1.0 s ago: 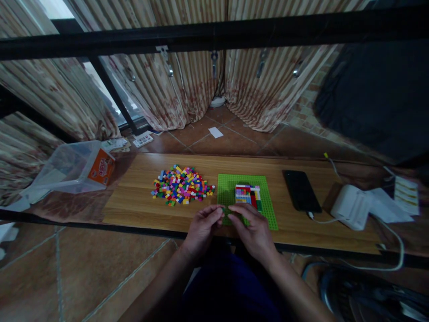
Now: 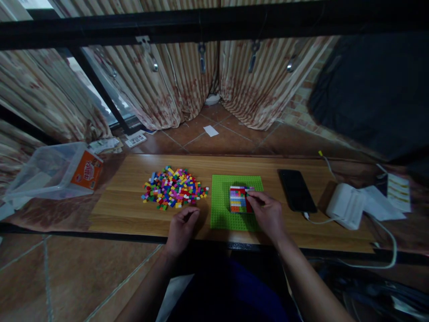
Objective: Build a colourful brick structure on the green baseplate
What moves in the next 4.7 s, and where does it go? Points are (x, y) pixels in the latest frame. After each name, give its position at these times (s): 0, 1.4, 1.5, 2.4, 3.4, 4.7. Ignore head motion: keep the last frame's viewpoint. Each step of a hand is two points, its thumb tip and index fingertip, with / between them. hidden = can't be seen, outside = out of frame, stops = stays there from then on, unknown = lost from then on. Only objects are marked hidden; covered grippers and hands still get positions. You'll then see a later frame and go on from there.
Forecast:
small white brick: hidden hidden hidden hidden (188, 210) (234, 225)
left hand: (199, 212)/(201, 213) (202, 216)/(204, 215) (202, 216)/(204, 215) (177, 215)/(179, 211) (183, 211)/(188, 213) (236, 229)/(233, 227)
right hand: (250, 197)/(246, 195) (246, 193)/(246, 191) (246, 193)/(246, 190) (252, 201)/(254, 199) (226, 220)/(225, 216) (237, 229)/(235, 232)

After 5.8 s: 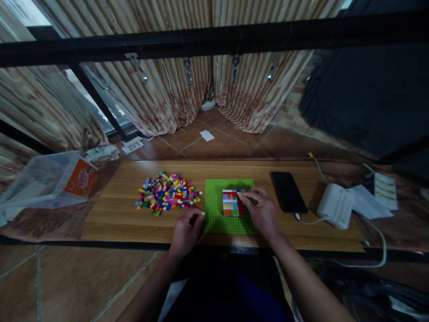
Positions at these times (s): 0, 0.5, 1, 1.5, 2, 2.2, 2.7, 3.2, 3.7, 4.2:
small white brick: (203, 213) (204, 213) (204, 214) (204, 214) (205, 215) (203, 216) (201, 218) (225, 209) (241, 196) (239, 195)
right hand: (242, 197)/(240, 196) (240, 196)/(242, 196) (243, 194)/(244, 194) (239, 193)/(242, 192) (236, 198)/(235, 196) (211, 217)/(207, 212) (205, 217)/(200, 221) (228, 211)/(224, 210) (243, 198)/(240, 199) (242, 196)/(240, 197)

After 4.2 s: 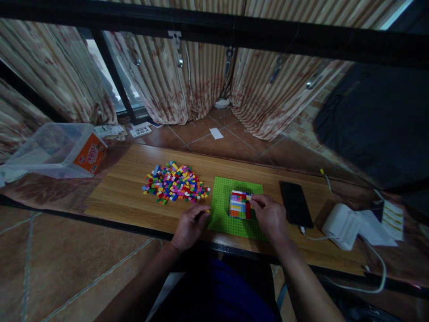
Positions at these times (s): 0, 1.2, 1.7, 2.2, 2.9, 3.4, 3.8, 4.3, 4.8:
small yellow brick: (209, 211) (208, 212) (209, 213) (210, 213) (243, 209) (249, 201) (249, 200) (248, 200) hidden
right hand: (252, 199)/(249, 200) (252, 196)/(252, 194) (256, 196)/(255, 193) (213, 218)/(210, 213) (246, 212)/(243, 211) (250, 203)/(249, 202) (249, 201)/(252, 198) stops

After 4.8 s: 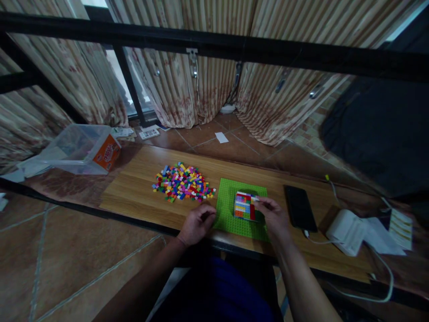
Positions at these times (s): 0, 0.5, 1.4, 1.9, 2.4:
left hand: (216, 216)/(216, 217) (216, 216)/(216, 217) (215, 216)/(216, 217) (214, 216)/(216, 218) (185, 210)/(188, 206)
right hand: (255, 202)/(259, 200) (255, 199)/(258, 200) (253, 197)/(255, 198) (255, 198)/(258, 199) (211, 208)/(210, 204)

